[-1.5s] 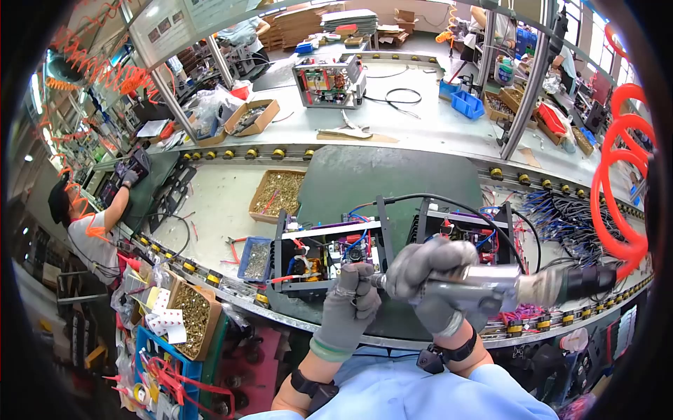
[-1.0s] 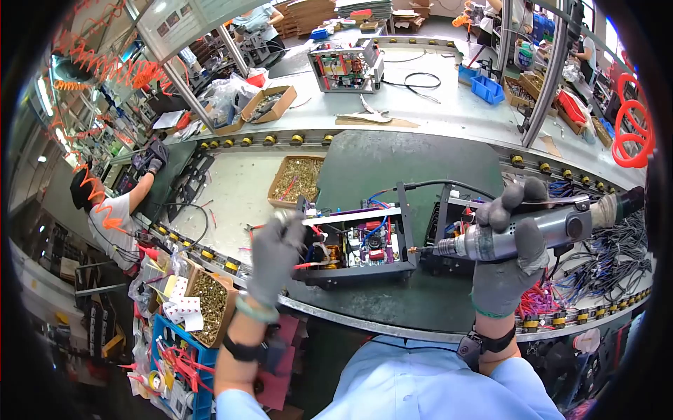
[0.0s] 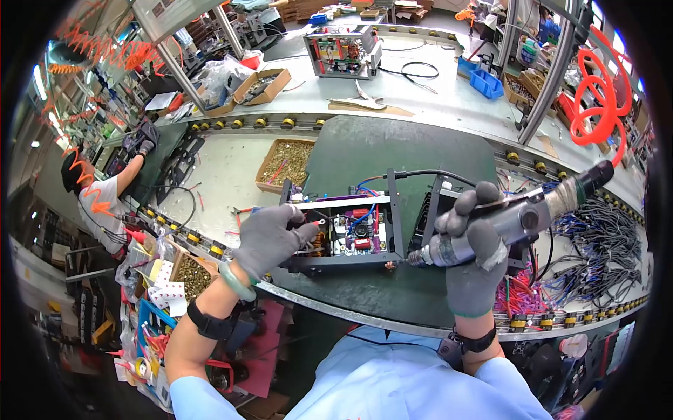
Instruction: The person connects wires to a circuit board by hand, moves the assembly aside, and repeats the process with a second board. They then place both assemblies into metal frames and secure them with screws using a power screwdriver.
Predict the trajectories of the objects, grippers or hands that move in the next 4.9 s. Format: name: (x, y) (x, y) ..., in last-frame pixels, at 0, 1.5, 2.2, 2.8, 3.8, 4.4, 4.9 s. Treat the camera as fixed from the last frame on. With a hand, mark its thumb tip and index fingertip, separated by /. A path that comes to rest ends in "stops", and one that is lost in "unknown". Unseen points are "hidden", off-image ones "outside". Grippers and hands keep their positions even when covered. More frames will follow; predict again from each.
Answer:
silver pneumatic screwdriver: (512, 222) (346, 168) (333, 179) (497, 254) (496, 261) (486, 285) (508, 240)
red wire with white sleeve: (312, 224) hidden (302, 233) stops
left hand: (313, 230)/(303, 224) (325, 227)/(311, 227) (295, 276)/(307, 259) (364, 268)/(386, 271) (360, 274)/(376, 273) (346, 266)/(370, 282) (304, 278)/(324, 286)
right hand: (479, 231)/(483, 184) (309, 188)/(314, 165) (300, 200)/(304, 175) (442, 279)/(461, 220) (437, 287)/(461, 223) (449, 302)/(445, 244) (483, 243)/(491, 189)

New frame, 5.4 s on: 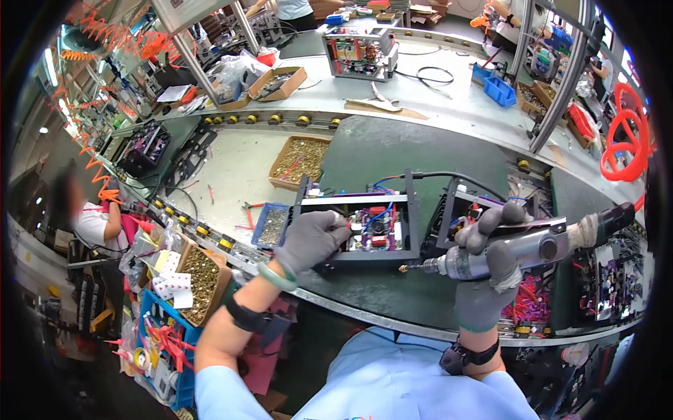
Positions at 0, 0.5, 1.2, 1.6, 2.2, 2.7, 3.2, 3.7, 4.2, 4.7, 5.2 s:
silver pneumatic screwdriver: (531, 246) (474, 214) (395, 219) (338, 220) (577, 291) (601, 308) (600, 294) (601, 301) (605, 308) (605, 299) (620, 304)
red wire with white sleeve: hidden hidden hidden hidden (480, 225) (480, 225) (480, 225) (480, 225) (480, 225) (480, 225) (461, 226)
left hand: (347, 233)/(343, 232) (326, 245)/(325, 245) (337, 243)/(333, 241) (338, 237)/(342, 216) (433, 269)/(444, 278) (488, 247)/(495, 268) (520, 256)/(518, 276) (502, 248)/(512, 261) (505, 252)/(517, 266) (508, 258)/(510, 270) (469, 192)/(468, 196)
right hand: (502, 250)/(511, 202) (432, 227)/(443, 182) (340, 233)/(341, 210) (317, 240)/(313, 216) (551, 297)/(563, 239) (585, 307)/(604, 268) (587, 298)/(596, 259) (585, 301)/(600, 266) (589, 311)/(608, 269) (594, 300)/(605, 263) (607, 319)/(626, 270)

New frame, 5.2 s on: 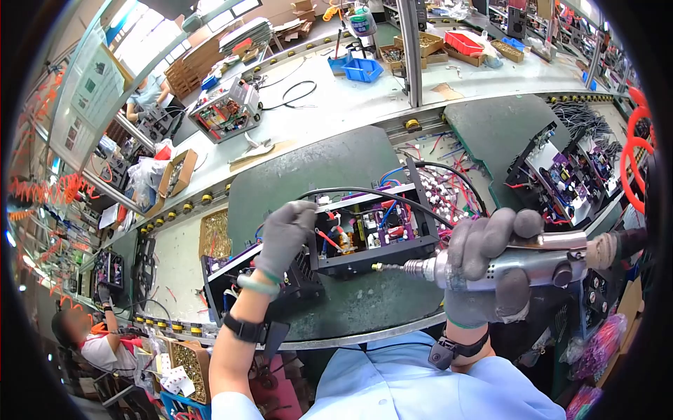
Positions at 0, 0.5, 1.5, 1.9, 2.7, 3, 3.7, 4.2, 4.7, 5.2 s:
silver pneumatic screwdriver: (536, 262) (507, 256) (428, 169) (385, 172) (384, 157) (470, 280) (460, 296) (511, 279) (504, 257) (477, 220)
red wire with terminal: hidden hidden hidden hidden (329, 253) (329, 253) (329, 253) (329, 253) (355, 220) hidden
small brass screw: (376, 267) (372, 280) hidden hidden hidden hidden hidden hidden hidden hidden
small brass screw: hidden hidden hidden hidden hidden hidden hidden (357, 270) (371, 276) hidden
left hand: (312, 208)/(319, 209) (350, 224)/(338, 231) (350, 233)/(341, 229) (350, 231)/(345, 227) (281, 239)/(286, 222) (347, 281)/(364, 283) (338, 276)/(360, 279) (339, 269)/(332, 259) (346, 234)/(341, 235) (347, 244)/(347, 247)
right hand: (514, 294)/(524, 205) (477, 288)/(477, 211) (380, 176)/(395, 150) (351, 181)/(360, 157) (339, 190)/(339, 157) (420, 306)/(428, 226) (420, 328)/(426, 250) (479, 311)/(485, 217) (483, 290)/(474, 218) (454, 240)/(448, 183)

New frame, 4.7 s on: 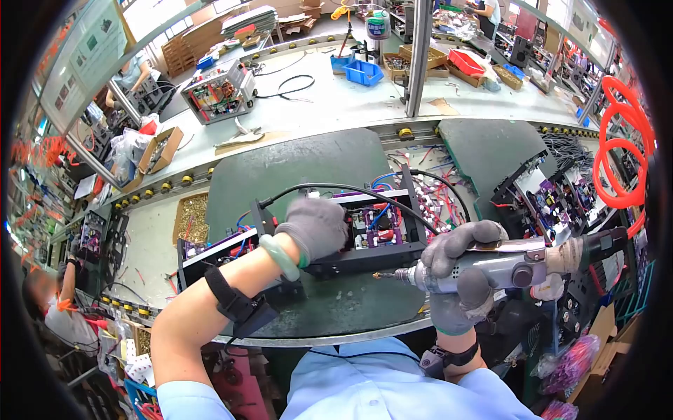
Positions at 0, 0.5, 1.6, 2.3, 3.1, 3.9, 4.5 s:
silver pneumatic screwdriver: (507, 265) (481, 229) (362, 202) (418, 263) (349, 293) (348, 298) (348, 303)
left hand: (336, 232)/(329, 232) (334, 242)/(334, 245) (344, 239)/(342, 224) (366, 206)/(362, 190) (199, 256)/(188, 248) (227, 249)/(222, 240) (143, 288)/(146, 281)
right hand: (487, 294)/(481, 226) (459, 246)/(456, 191) (340, 233)/(341, 192) (391, 272)/(396, 248) (326, 306)/(326, 283) (324, 317)/(323, 293) (326, 319)/(321, 295)

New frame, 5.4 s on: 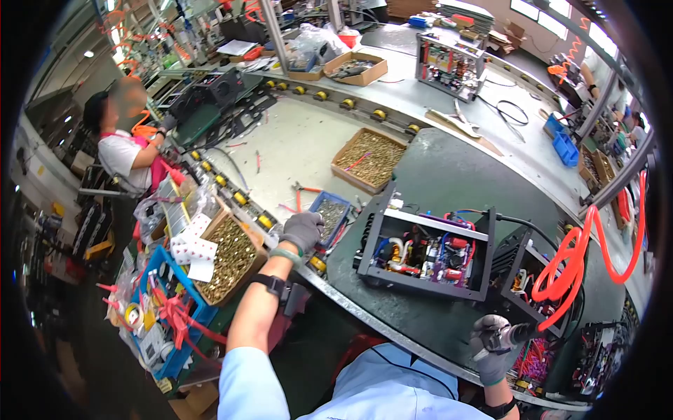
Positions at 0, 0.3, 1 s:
silver pneumatic screwdriver: (501, 339) (512, 352) (584, 281)
left hand: (320, 227)/(318, 226) (322, 222)/(317, 222) (326, 227)/(343, 238)
right hand: (470, 341)/(486, 321) (474, 348)/(494, 329) (543, 318)/(574, 218)

